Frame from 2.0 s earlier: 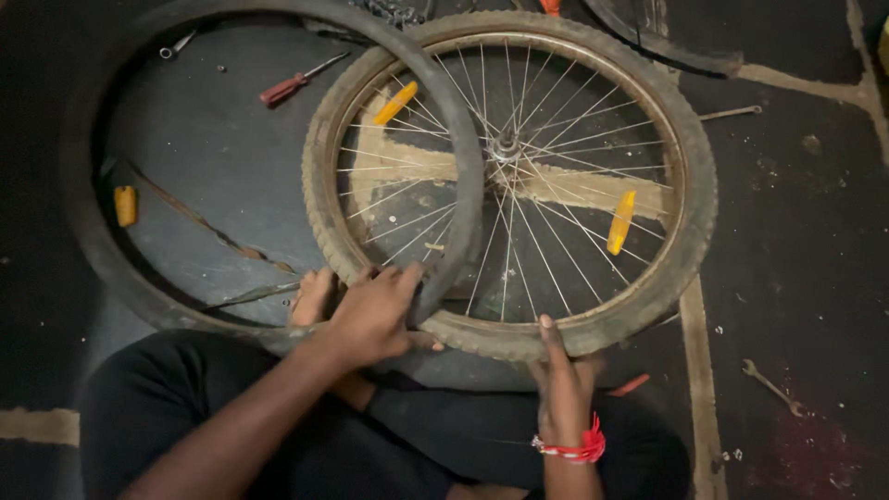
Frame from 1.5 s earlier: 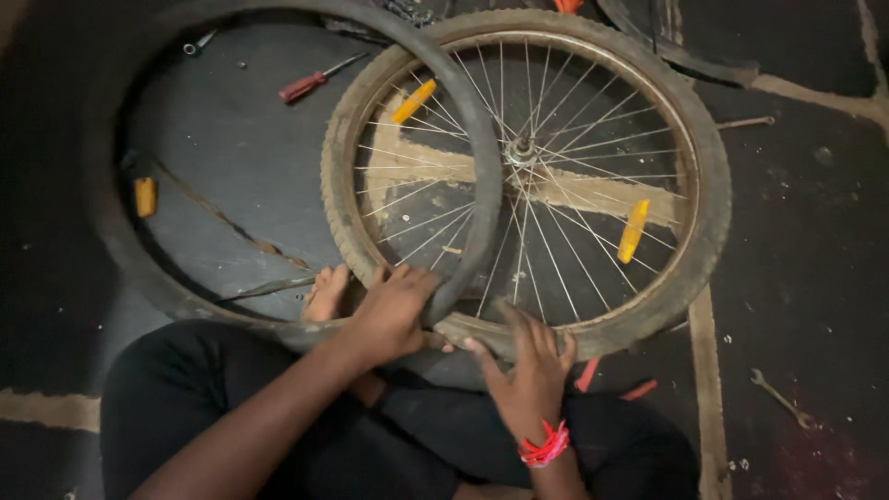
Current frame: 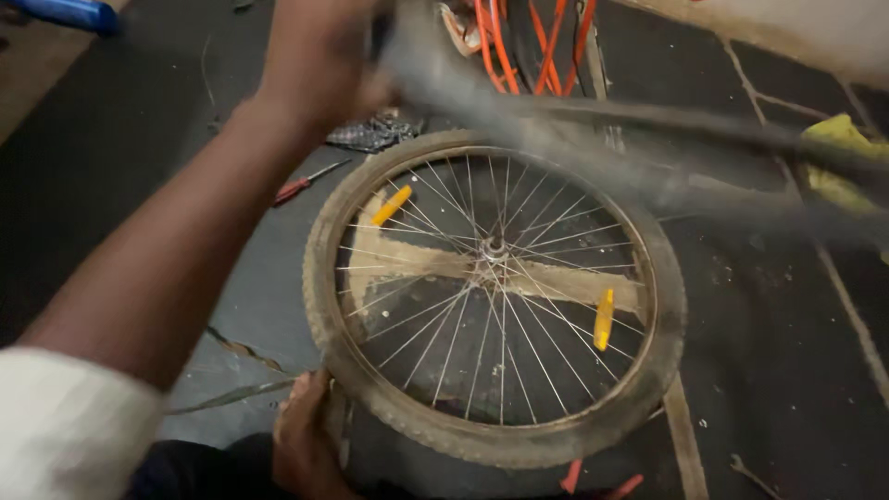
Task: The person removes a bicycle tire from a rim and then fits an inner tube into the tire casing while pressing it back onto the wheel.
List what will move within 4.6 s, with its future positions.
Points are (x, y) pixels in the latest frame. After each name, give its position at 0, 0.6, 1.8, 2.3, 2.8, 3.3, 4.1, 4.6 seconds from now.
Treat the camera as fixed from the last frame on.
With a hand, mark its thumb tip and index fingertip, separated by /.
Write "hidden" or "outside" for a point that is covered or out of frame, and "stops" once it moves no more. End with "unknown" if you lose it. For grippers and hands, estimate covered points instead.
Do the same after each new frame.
spoked bicycle wheel with tire: (493, 278) (493, 278) (477, 274) (481, 277) (476, 283) (464, 299) (482, 292) (491, 291)
gray rubber inner tube: (556, 132) (479, 309) (347, 299) (304, 305) (324, 320) (359, 315) (357, 331) (362, 327)
left hand: (391, 76)/(382, 32) (367, 370)/(320, 352) (422, 440)/(412, 406) (297, 396)/(302, 375) (396, 433)/(361, 416) (441, 456)/(444, 443) (447, 447)/(463, 435) (451, 463)/(457, 443)
right hand: (650, 301)/(641, 288) (608, 307)/(608, 295) (482, 495)/(476, 488) outside/(477, 491) (482, 486)/(482, 462) (467, 440)/(474, 408) outside/(469, 492) (505, 493)/(484, 458)

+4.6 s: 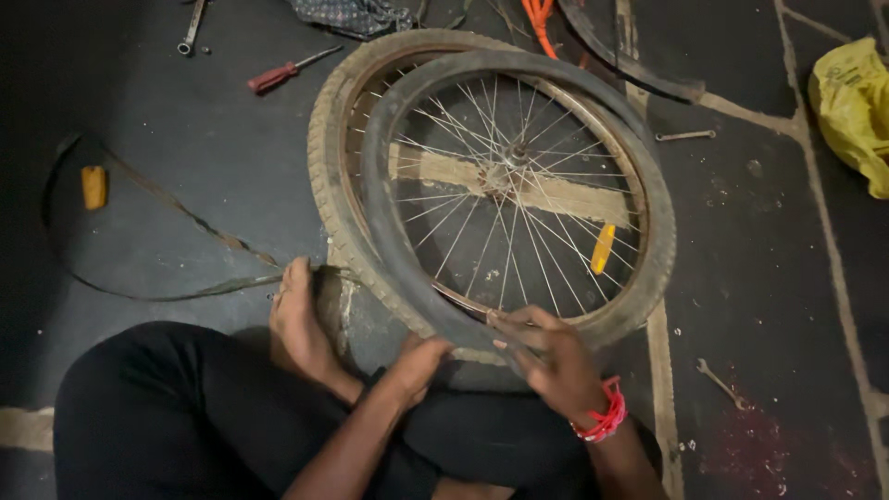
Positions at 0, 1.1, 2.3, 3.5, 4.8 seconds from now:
spoked bicycle wheel with tire: (497, 181) (488, 174) (495, 167) (492, 179) (525, 184)
gray rubber inner tube: (378, 201) (373, 189) (359, 178) (375, 192) (413, 181)
left hand: (453, 339)/(457, 324) (467, 350)/(473, 335) (455, 325)/(461, 320) (466, 341)/(472, 323) (387, 293)/(404, 202)
right hand: (511, 347)/(493, 319) (501, 338)/(496, 321) (523, 362)/(536, 343) (509, 335)/(515, 323) (509, 330)/(523, 322)

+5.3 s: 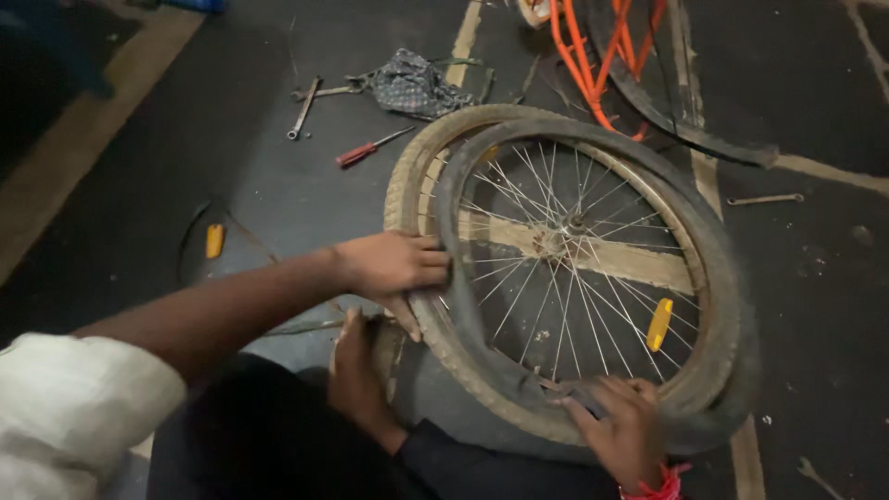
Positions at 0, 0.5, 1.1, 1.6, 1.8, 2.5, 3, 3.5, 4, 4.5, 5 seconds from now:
spoked bicycle wheel with tire: (560, 253) (554, 251) (551, 238) (546, 234) (550, 232) (546, 233) (550, 242) (548, 252) (527, 233) (545, 235) (557, 241)
gray rubber inner tube: (449, 236) (444, 224) (452, 209) (456, 222) (455, 217) (457, 225) (452, 232) (440, 241) (421, 224) (447, 250) (459, 263)
left hand: (409, 341)/(436, 283) (416, 346)/(439, 288) (414, 341)/(443, 302) (424, 345)/(454, 312) (423, 343)/(456, 317) (427, 342)/(454, 316) (425, 339)/(460, 316) (412, 325)/(438, 311) (388, 349)/(427, 303) (305, 192)/(289, 181) (327, 331)/(340, 320)
right hand: (568, 403)/(577, 383) (574, 410)/(579, 391) (505, 392)/(525, 340) (496, 365)/(501, 342) (489, 366)/(501, 354) (489, 364)/(485, 360) (475, 367)/(473, 355) (647, 395)/(677, 399) (631, 369)/(679, 366) (640, 373)/(677, 358) (636, 369)/(658, 365)

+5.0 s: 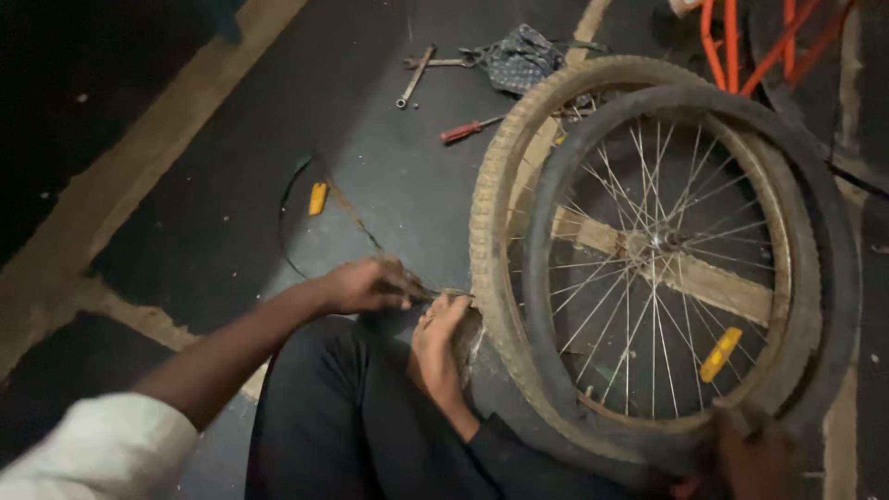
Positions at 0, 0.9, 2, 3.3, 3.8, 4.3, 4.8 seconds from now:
spoked bicycle wheel with tire: (647, 253) (641, 249) (641, 249) (628, 242) stops
gray rubber inner tube: (538, 257) (544, 238) (544, 238) (528, 252) (518, 246) stops
left hand: (404, 303)/(417, 295) (463, 262)/(461, 251) (595, 379)/(600, 369) (571, 414)/(544, 409) (573, 406)/(563, 401) stops
right hand: (716, 409)/(742, 409) (628, 388)/(627, 373) (611, 388)/(595, 382) (593, 391)/(576, 373) (591, 397)/(571, 375) (587, 386)/(572, 379) (576, 383)/(573, 378)

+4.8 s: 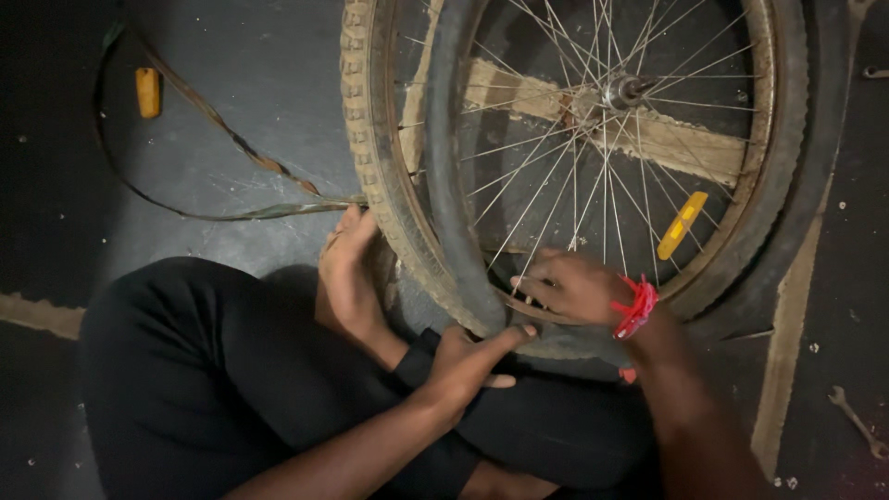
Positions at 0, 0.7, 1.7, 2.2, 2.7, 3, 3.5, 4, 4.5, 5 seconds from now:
gray rubber inner tube: (443, 139) (446, 141) (450, 145) (447, 143) (445, 142) (445, 142) (448, 142) (447, 140) (449, 132) (451, 122)
left hand: (525, 329)/(511, 317) (528, 329)/(513, 321) (523, 327)/(508, 318) (520, 320)/(506, 317) stops
right hand: (529, 291)/(527, 283) (546, 255)/(538, 266) (535, 247)/(531, 259) (530, 249)/(531, 266) (538, 241)/(539, 265) (534, 240)/(538, 260) (546, 243)/(540, 258) (543, 246)/(536, 261) (541, 241)/(542, 266) (537, 252)/(542, 265)

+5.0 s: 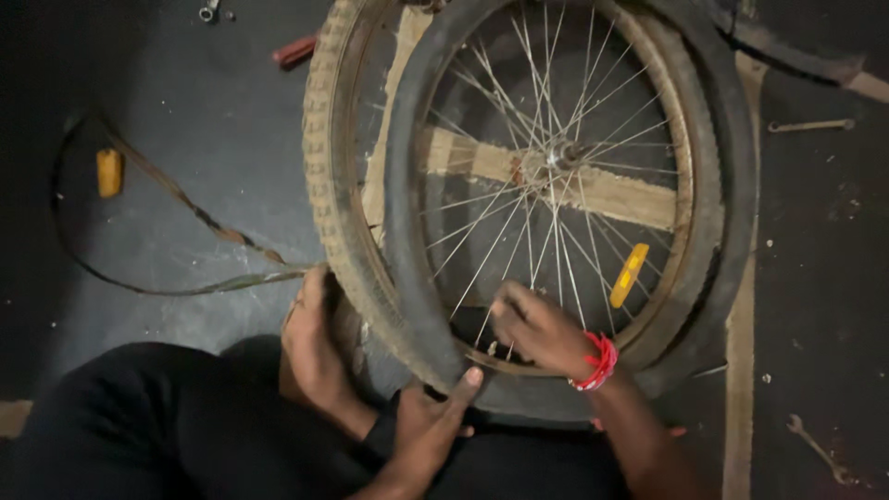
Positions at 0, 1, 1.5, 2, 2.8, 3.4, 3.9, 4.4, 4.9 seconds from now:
spoked bicycle wheel with tire: (535, 167) (535, 169) (540, 167) (542, 161) (544, 170) (547, 172) (550, 191) (558, 183) (554, 182)
gray rubber inner tube: (403, 194) (395, 190) (399, 187) (399, 180) (403, 202) (400, 199) (397, 218) (417, 178) (418, 192)
left hand: (474, 372)/(465, 372) (464, 379)/(446, 355) (468, 373)/(451, 353) (467, 362)/(454, 359) (463, 352)/(463, 359) (465, 353)/(465, 360) (418, 349)/(397, 325) (391, 202)/(309, 127) (452, 141)/(375, 128)
right hand: (493, 309)/(499, 320) (492, 313)/(495, 324) (485, 335)/(495, 329) (490, 347)/(488, 337) (482, 347)/(491, 329) (481, 341)/(488, 315) (481, 355)/(501, 318) (719, 336)/(707, 352) (713, 296)/(694, 296)

